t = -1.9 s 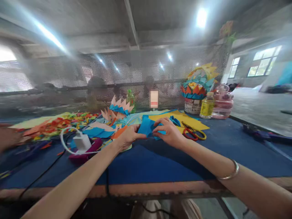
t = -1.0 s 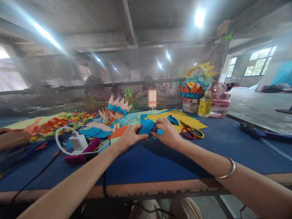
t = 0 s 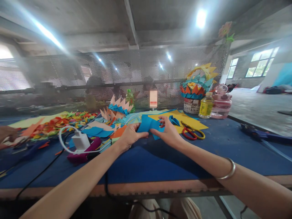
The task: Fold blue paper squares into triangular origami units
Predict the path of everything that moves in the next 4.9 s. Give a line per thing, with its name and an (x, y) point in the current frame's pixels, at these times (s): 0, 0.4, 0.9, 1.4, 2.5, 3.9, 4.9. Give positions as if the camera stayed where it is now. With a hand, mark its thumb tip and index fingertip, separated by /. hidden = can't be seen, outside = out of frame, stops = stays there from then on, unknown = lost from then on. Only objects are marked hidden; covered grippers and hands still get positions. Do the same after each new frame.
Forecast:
left hand: (150, 129)/(150, 128) (150, 129)/(150, 130) (151, 132)/(151, 133) (151, 132)/(150, 134) (150, 131)/(150, 133) (151, 132)/(149, 136) (150, 130)/(148, 133)
right hand: (151, 130)/(157, 119) (150, 130)/(157, 136) (151, 129)/(159, 133) (151, 128)/(158, 133) (150, 129)/(159, 133) (150, 132)/(154, 136) (151, 130)/(155, 133)

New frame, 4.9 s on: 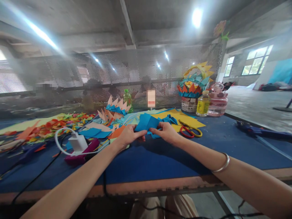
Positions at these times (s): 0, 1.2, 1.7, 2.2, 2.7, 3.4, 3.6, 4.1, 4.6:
left hand: (148, 130)/(146, 133) (146, 129)/(146, 130) (145, 129)/(145, 130) (144, 127)/(144, 129) (144, 126)/(143, 127) (144, 125)/(145, 126) (142, 123)/(142, 124) (141, 123)/(142, 123) (144, 126)/(145, 127)
right hand: (149, 129)/(153, 133) (150, 128)/(157, 133) (151, 127)/(155, 132) (151, 128)/(155, 133) (151, 129)/(155, 132) (149, 135)/(152, 138) (148, 137)/(148, 131) (153, 130)/(147, 128) (149, 132)/(148, 132)

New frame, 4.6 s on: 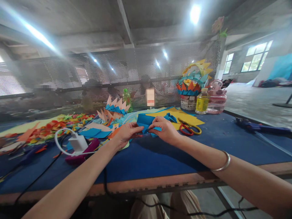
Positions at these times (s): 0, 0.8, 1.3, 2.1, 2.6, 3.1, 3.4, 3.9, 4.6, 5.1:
right hand: (148, 130)/(147, 130) (150, 128)/(153, 129) (150, 127)/(152, 129) (150, 128)/(153, 130) (150, 128)/(153, 130) (148, 126)/(156, 115) (147, 125)/(154, 130) (148, 126)/(155, 131) (148, 126)/(157, 130) (147, 128)/(150, 131)

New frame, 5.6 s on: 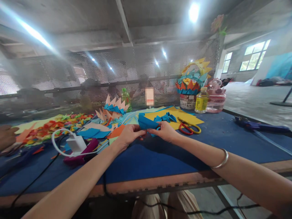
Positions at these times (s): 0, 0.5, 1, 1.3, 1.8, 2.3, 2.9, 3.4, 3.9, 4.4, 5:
left hand: (147, 130)/(147, 130) (147, 129)/(147, 130) (146, 128)/(145, 129) (145, 127)/(145, 128) (144, 126)/(144, 126) (142, 126)/(142, 126) (141, 122)/(141, 123) (141, 122)/(142, 122) (142, 122)/(143, 123) (144, 125)/(145, 124) (146, 125)/(147, 124)
right hand: (148, 130)/(149, 133) (146, 130)/(150, 133) (147, 128)/(150, 130) (148, 127)/(150, 130) (149, 127)/(154, 130) (150, 125)/(151, 122) (148, 130)/(149, 128) (148, 134)/(148, 117) (148, 131)/(146, 133) (149, 129)/(152, 129) (150, 129)/(153, 131)

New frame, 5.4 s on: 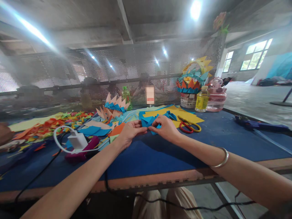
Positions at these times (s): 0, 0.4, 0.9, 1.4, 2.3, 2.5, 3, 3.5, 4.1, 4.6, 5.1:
right hand: (149, 127)/(154, 129) (147, 125)/(154, 126) (148, 123)/(152, 128) (148, 125)/(153, 130) (149, 124)/(154, 130) (149, 123)/(155, 129) (149, 124)/(154, 129) (151, 122)/(153, 124) stops

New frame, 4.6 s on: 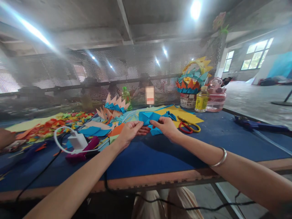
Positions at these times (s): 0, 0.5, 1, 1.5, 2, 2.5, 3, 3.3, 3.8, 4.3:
blue origami paper: (149, 117) (149, 117) (149, 117) (150, 119) (149, 118) (147, 119) (145, 118) (145, 121) (143, 127) (143, 125)
left hand: (146, 122)/(147, 124) (147, 122)/(148, 125) (147, 124)/(148, 126) (148, 125)/(149, 127) (147, 124)/(147, 126) (144, 123)/(144, 123) (141, 120)/(142, 121) stops
right hand: (150, 121)/(155, 128) (149, 121)/(152, 125) (150, 122)/(154, 128) (146, 125)/(150, 129) (146, 124)/(152, 129) (146, 125)/(151, 131) (150, 118)/(151, 119) (150, 126)/(152, 122) (151, 129)/(144, 123) (150, 130)/(143, 129)

